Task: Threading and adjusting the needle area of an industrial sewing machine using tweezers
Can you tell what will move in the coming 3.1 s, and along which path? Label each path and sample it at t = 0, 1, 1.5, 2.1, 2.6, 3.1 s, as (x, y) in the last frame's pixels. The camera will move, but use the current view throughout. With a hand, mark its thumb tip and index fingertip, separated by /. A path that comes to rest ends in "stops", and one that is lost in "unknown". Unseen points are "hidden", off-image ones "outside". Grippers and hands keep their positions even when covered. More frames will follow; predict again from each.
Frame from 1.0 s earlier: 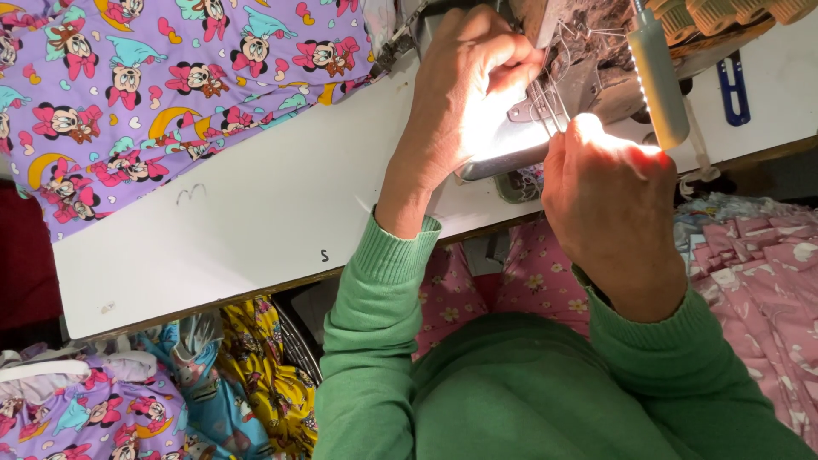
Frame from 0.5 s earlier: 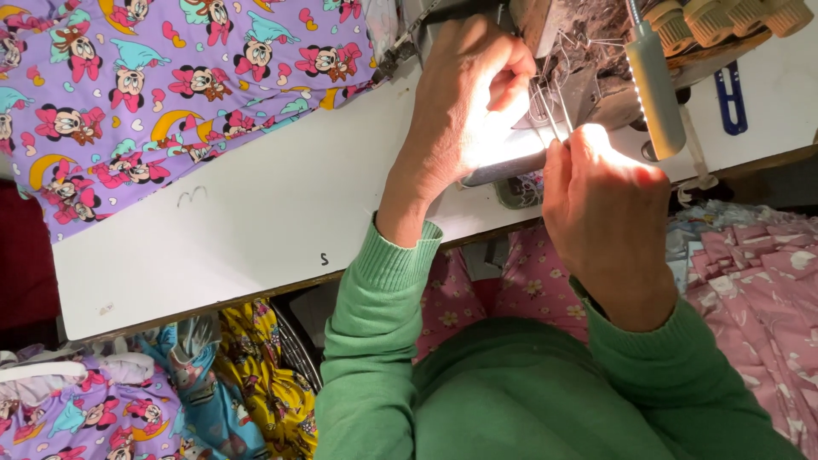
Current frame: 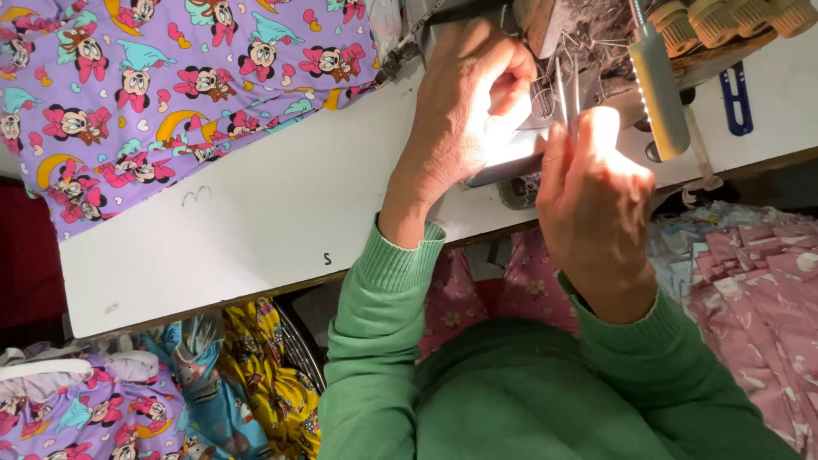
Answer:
metal tweezers: (567, 95) (575, 92) (569, 92) (570, 80) (545, 217) (563, 306)
white sewing thread: (541, 92) (533, 76) (541, 76) (520, 89) (529, 69) (528, 46)
left hand: (503, 87)/(519, 84) (501, 57)/(505, 71) (499, 51)/(500, 68) (496, 55)/(501, 61) (502, 55)/(531, 26) (520, 23)/(516, 27)
right hand: (556, 130)/(571, 135) (573, 124)/(565, 156) (569, 122)/(559, 153) (571, 113)/(564, 143) (550, 252)/(553, 255) (578, 322)/(564, 316)

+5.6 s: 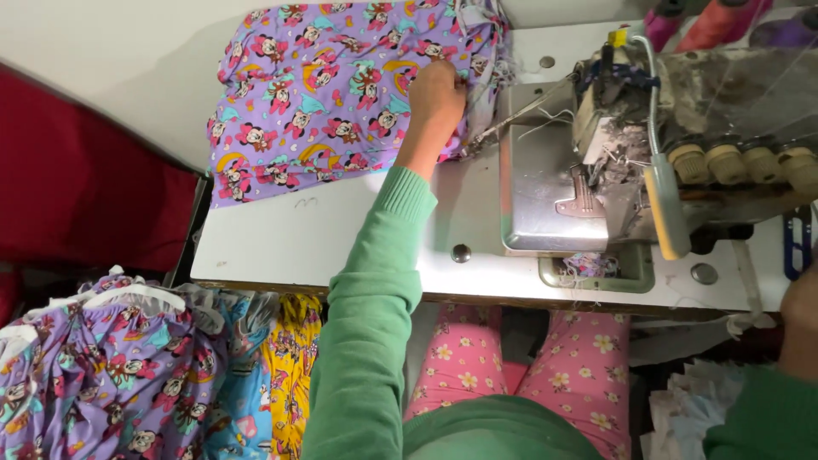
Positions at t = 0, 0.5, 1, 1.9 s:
dark metal scissors: (496, 130) (507, 112) (544, 144) (535, 156)
left hand: (449, 88)/(449, 96) (504, 122)/(484, 144) (549, 176)/(535, 181) (534, 210)/(541, 213)

